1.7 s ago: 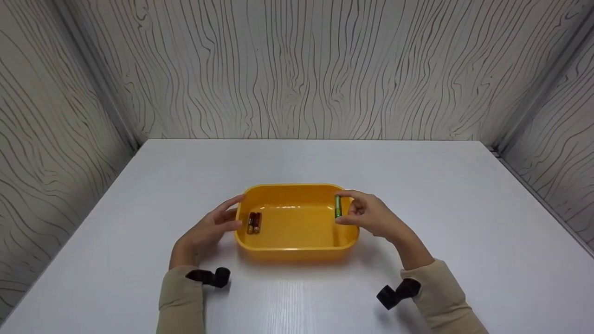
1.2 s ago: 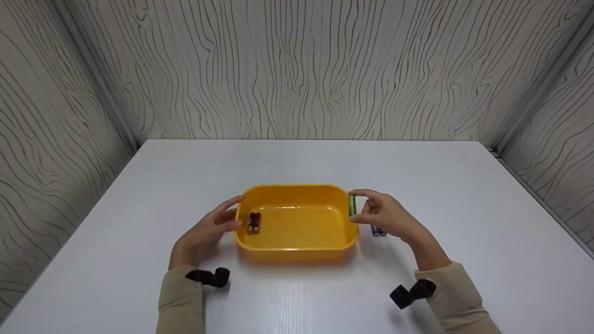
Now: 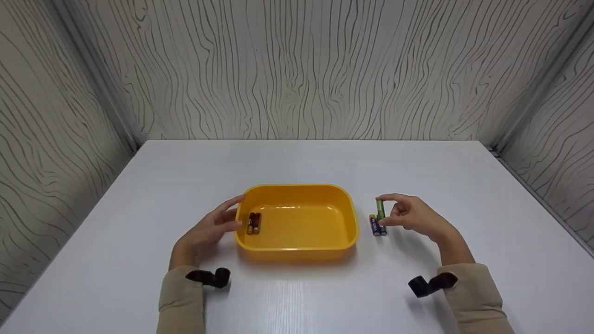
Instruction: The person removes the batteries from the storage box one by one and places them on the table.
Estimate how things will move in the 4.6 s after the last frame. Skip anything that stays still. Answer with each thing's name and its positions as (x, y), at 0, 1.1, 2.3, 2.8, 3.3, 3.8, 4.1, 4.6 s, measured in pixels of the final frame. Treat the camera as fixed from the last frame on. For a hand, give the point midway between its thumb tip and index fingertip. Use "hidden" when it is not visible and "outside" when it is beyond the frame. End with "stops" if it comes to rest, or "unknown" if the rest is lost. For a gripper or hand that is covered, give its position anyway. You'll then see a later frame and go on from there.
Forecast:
light green battery: (381, 210) (390, 220) (388, 224) stops
right hand: (384, 218) (392, 227) (392, 233) (391, 229) (379, 219) (367, 216) (357, 216) (337, 223)

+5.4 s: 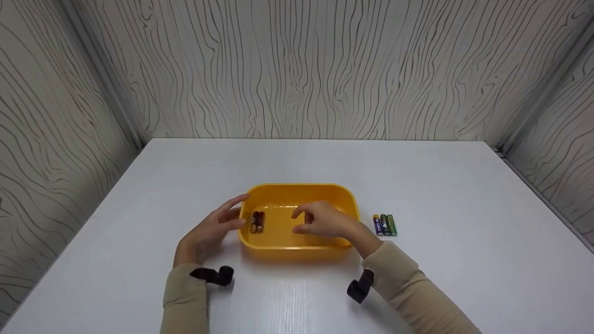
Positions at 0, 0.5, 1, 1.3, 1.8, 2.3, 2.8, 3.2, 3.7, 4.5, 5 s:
red battery: (261, 222) (261, 222) (261, 222) (261, 222) (261, 222) (264, 221) (265, 220) (262, 220) (264, 218) (273, 217) (283, 214)
right hand: (300, 234) (279, 234) (270, 230) (268, 230) (267, 235) (268, 234) (270, 234) (267, 232) (268, 228) (277, 227) (289, 224)

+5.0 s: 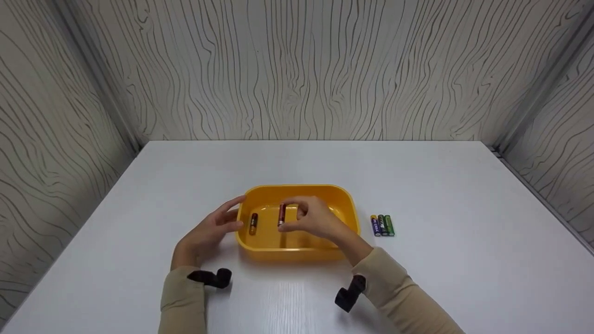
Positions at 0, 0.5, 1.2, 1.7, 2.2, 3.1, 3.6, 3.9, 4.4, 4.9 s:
red battery: (281, 215) (294, 216) (319, 209) (334, 208) (354, 206) (382, 207) (390, 213) (395, 216) (397, 221) (396, 224)
right hand: (287, 225) (298, 225) (324, 219) (338, 218) (358, 215) (387, 217) (395, 223) (400, 224) (402, 229) (399, 232)

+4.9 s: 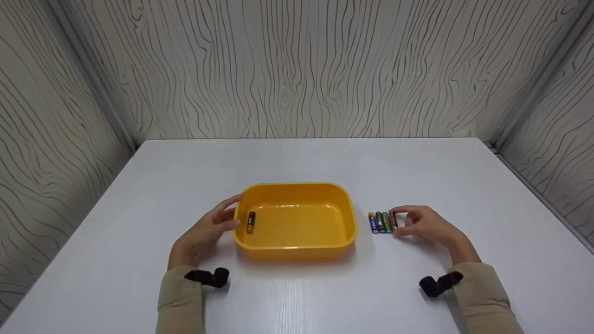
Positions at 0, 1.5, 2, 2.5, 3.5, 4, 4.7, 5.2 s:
right hand: (397, 229) (376, 209) (342, 214) (312, 228) (261, 230) stops

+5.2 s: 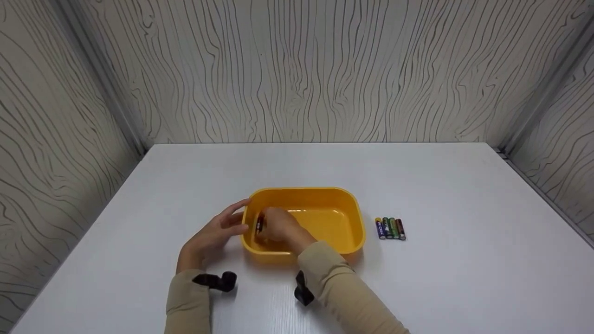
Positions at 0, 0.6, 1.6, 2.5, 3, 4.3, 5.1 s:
black and gold battery: (259, 225) (261, 224) (274, 221) (304, 220) (317, 222) (357, 215) (389, 208)
right hand: (264, 238) (264, 235) (278, 232) (307, 230) (320, 231) (360, 225) (391, 218)

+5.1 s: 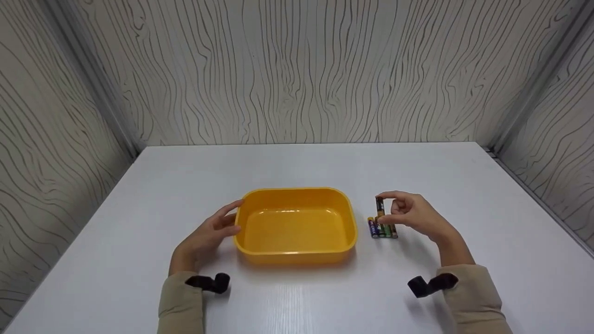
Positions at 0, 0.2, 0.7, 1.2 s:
black and gold battery: (381, 207) (383, 207) (402, 217) (402, 228)
right hand: (383, 217) (388, 217) (405, 225) (405, 236)

